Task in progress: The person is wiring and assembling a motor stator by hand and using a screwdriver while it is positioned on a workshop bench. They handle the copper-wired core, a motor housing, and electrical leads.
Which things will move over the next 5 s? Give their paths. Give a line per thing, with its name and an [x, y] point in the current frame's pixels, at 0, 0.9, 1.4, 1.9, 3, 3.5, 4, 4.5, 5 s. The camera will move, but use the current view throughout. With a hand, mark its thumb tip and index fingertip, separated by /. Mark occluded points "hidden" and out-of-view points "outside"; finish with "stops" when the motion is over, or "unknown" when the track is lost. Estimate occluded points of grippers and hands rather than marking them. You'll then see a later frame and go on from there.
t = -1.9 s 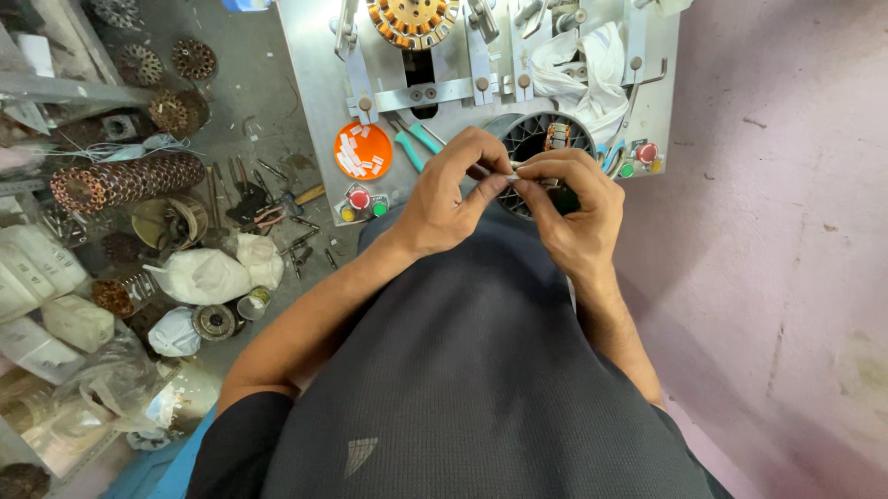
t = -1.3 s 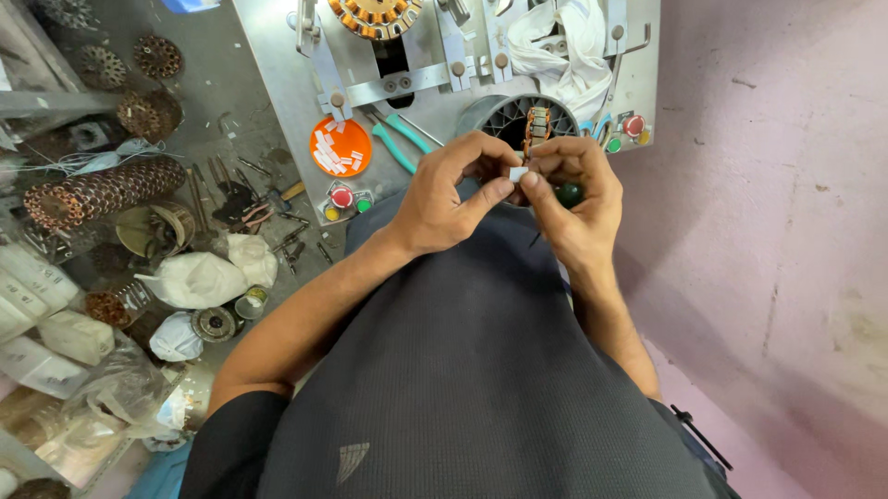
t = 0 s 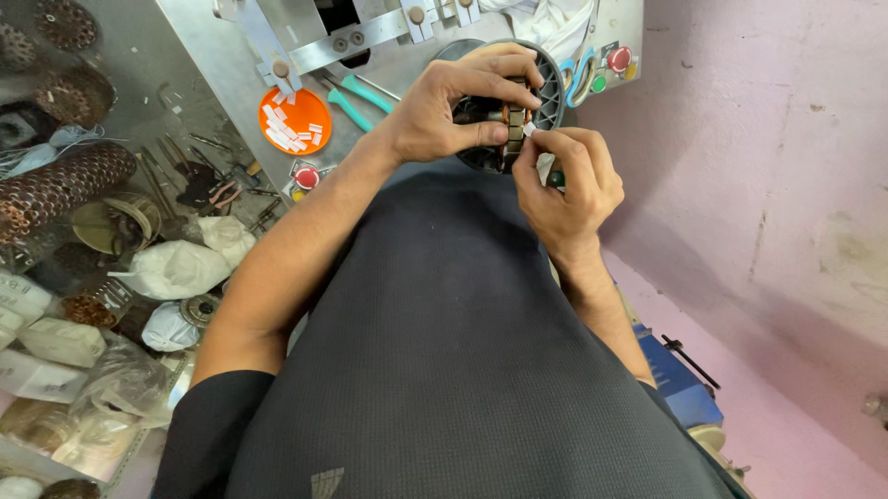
green-handled screwdriver: [556, 177] [591, 129] [581, 119] [575, 113] [556, 144] [606, 112] [585, 116] stops
copper-wound stator with steel shaft: [515, 122] [517, 130] [506, 140] [501, 135] [501, 135] [498, 123] stops
left hand: [506, 143]/[531, 106] [514, 134]/[537, 102] [499, 161]/[526, 112] [494, 155]/[522, 106] [502, 198]/[537, 66] [355, 52]/[274, 16] [367, 8]/outside outside outside
right hand: [532, 136]/[541, 134] [535, 139]/[545, 125] [527, 139]/[536, 126] [517, 134]/[532, 121] [522, 127]/[535, 107] [624, 107]/[639, 89] [606, 105]/[614, 87] [605, 108]/[613, 93] [598, 115]/[616, 93]

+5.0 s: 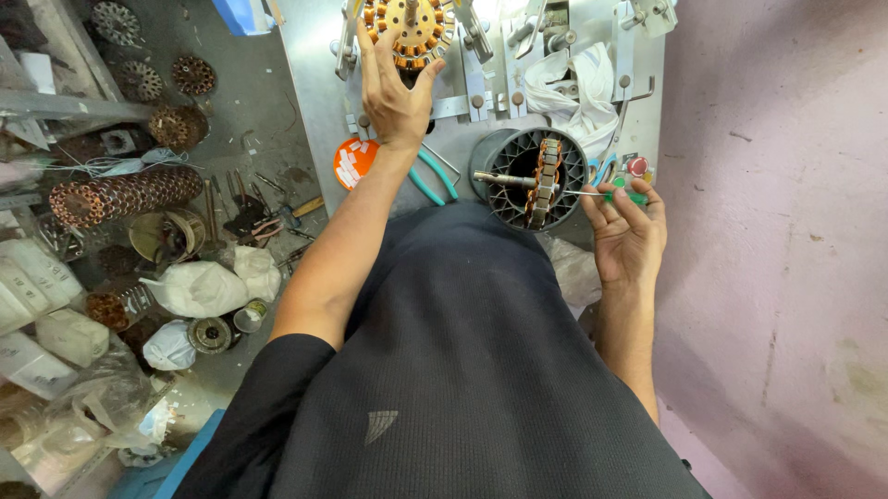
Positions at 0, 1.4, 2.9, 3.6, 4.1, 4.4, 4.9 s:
green-handled screwdriver: [610, 195] [642, 187] [591, 232] [644, 179] [617, 181] [697, 194] [594, 181]
left hand: [442, 64]/[395, 32] [512, 134]/[475, 66] [543, 191]/[567, 168] [548, 178]/[573, 163] [553, 180]/[575, 165] [522, 158]/[530, 133] [367, 157]/[358, 147]
right hand: [621, 192]/[636, 180] [623, 183]/[678, 173] [576, 206]/[614, 244] [609, 172]/[674, 173] [588, 177]/[628, 173] [653, 173]/[711, 184] [578, 169]/[583, 161]

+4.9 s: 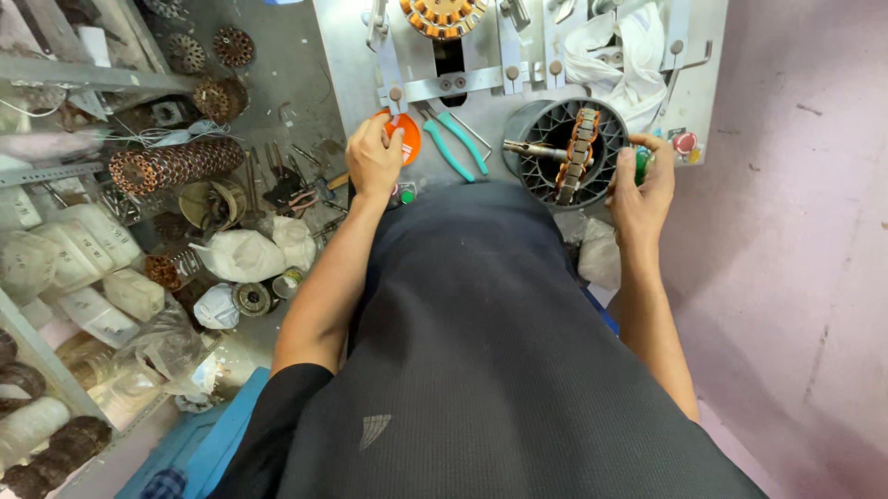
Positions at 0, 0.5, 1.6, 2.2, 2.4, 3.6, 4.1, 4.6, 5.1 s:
green-handled screwdriver: [640, 164] [643, 184] [624, 247] [675, 244] [646, 237] [629, 192] [674, 166] [672, 150] [654, 175]
copper-wound stator with steel shaft: [576, 154] [576, 154] [576, 154] [576, 154] [576, 154] [599, 162] stops
small white insulation piece: hidden hidden [587, 213] [622, 207] [604, 198] [612, 159] [611, 166] hidden hidden
left hand: [400, 133]/[391, 122] [390, 131]/[389, 125] [580, 213]/[580, 200] [613, 211]/[619, 198] [597, 199]/[602, 190] [596, 156]/[623, 132] [588, 163]/[620, 133] [582, 178]/[622, 132] [577, 170]/[615, 134]
right hand: [624, 151]/[630, 141] [630, 169]/[632, 160] [599, 210]/[608, 203] [622, 215]/[633, 202] [604, 200]/[618, 194] [612, 169]/[621, 158] [615, 175]/[623, 158] [606, 167]/[624, 155] [612, 171]/[637, 139]

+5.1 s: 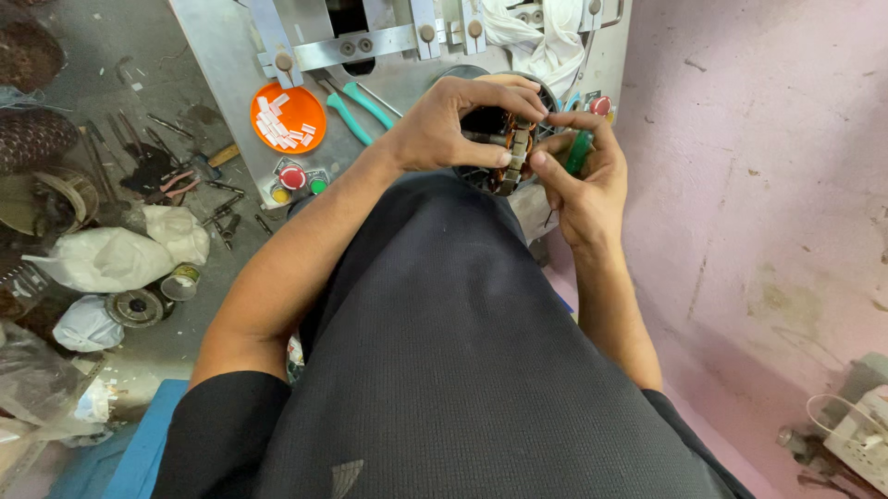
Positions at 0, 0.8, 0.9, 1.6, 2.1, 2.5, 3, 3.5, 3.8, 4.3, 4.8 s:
green-handled screwdriver: [574, 158] [618, 164] [616, 164] [617, 192] [581, 216] [585, 176] [625, 154] [598, 158] [646, 166] [576, 161] [559, 186]
copper-wound stator with steel shaft: [516, 152] [556, 132] [556, 132] [523, 152] [529, 141] [531, 141] [531, 147] [533, 144] [513, 136] stops
left hand: [500, 162]/[535, 122] [482, 461]/[543, 422] outside/[557, 487] [517, 200]/[560, 93] [510, 157]/[555, 105] [512, 151]/[540, 123] [518, 144]/[547, 124] [512, 142]/[535, 101] [351, 130]/[348, 112] [307, 132]/[296, 127] [369, 137]/[358, 130]
right hand: [534, 157]/[555, 120] [601, 160]/[659, 145] [595, 161]/[660, 142] [574, 173]/[679, 190] [547, 184]/[607, 225] [553, 160]/[613, 187] [579, 146]/[651, 146] [558, 150]/[620, 138] [641, 140]/[668, 133] [561, 139]/[562, 123] [531, 165]/[521, 144]

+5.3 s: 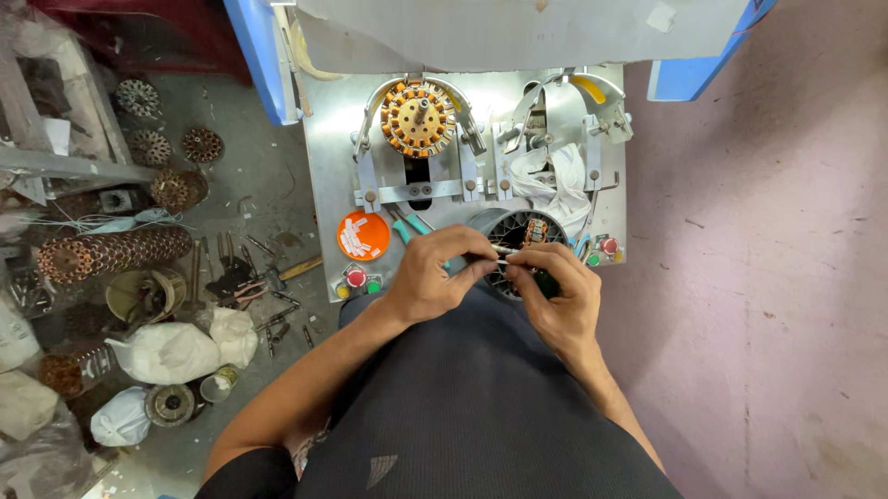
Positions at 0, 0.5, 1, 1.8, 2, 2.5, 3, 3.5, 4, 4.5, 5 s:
green-handled screwdriver: [545, 283] [546, 284] [563, 284] [583, 297] [578, 297] [570, 287] [582, 265] [589, 267] [585, 265] [608, 275] [612, 307]
copper-wound stator with steel shaft: [536, 234] [536, 234] [536, 234] [546, 246] [546, 253] [542, 251] [533, 249] [534, 252] [533, 258] [533, 254] [564, 254]
small white insulation piece: [502, 261] [518, 272] [527, 267] [556, 268] [554, 265] [549, 260] hidden hidden hidden hidden hidden
left hand: [493, 265]/[490, 253] [513, 272]/[516, 262] [520, 267]/[519, 257] [521, 265]/[544, 228] [531, 267]/[562, 242] [536, 257]/[557, 242] [535, 258]/[552, 242] [528, 275]/[553, 247] [527, 278]/[552, 247] [534, 305]/[557, 224] [539, 268]/[564, 234]
right hand: [511, 265]/[516, 255] [524, 271]/[530, 264] [530, 271]/[539, 262] [558, 273]/[569, 269] [555, 270]/[564, 267] [551, 265]/[557, 258] [547, 268]/[554, 260] [551, 271]/[556, 261] [543, 269]/[553, 260] [619, 270]/[636, 258] [581, 292]/[652, 304]

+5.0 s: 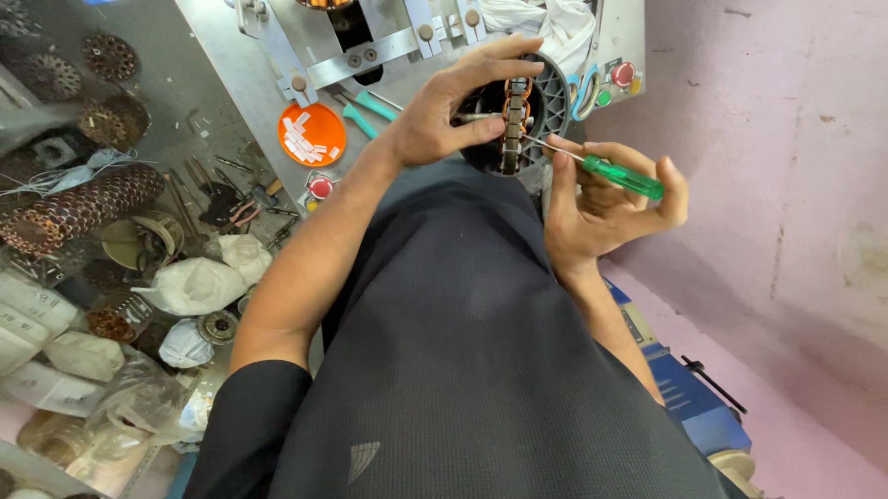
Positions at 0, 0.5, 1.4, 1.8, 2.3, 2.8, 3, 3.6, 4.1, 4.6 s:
green-handled screwdriver: [605, 169] [579, 141] [576, 121] [628, 116] [617, 116] [603, 138] [506, 173] [507, 171] [534, 170] [552, 170]
copper-wound stator with steel shaft: [515, 125] [514, 124] [495, 116] [467, 110] stops
small white insulation piece: hidden hidden hidden hidden hidden [310, 122] [415, 164] [453, 153] [479, 163] [511, 138]
left hand: [505, 133]/[532, 74] [507, 136]/[528, 102] [499, 122]/[521, 89] [295, 146]/[283, 133] [302, 132]/[290, 118] [314, 125]/[311, 114] [402, 174]/[413, 154] [445, 158]/[437, 145] [471, 168]/[468, 152] [488, 157]/[495, 125]
right hand: [564, 154]/[659, 158] [545, 135]/[607, 139] [544, 117]/[605, 91] [592, 111]/[666, 90] [577, 115]/[647, 90] [600, 111]/[600, 85] [459, 178]/[457, 150] [464, 149]/[465, 140] [491, 160]/[494, 150] [516, 144]/[528, 137]

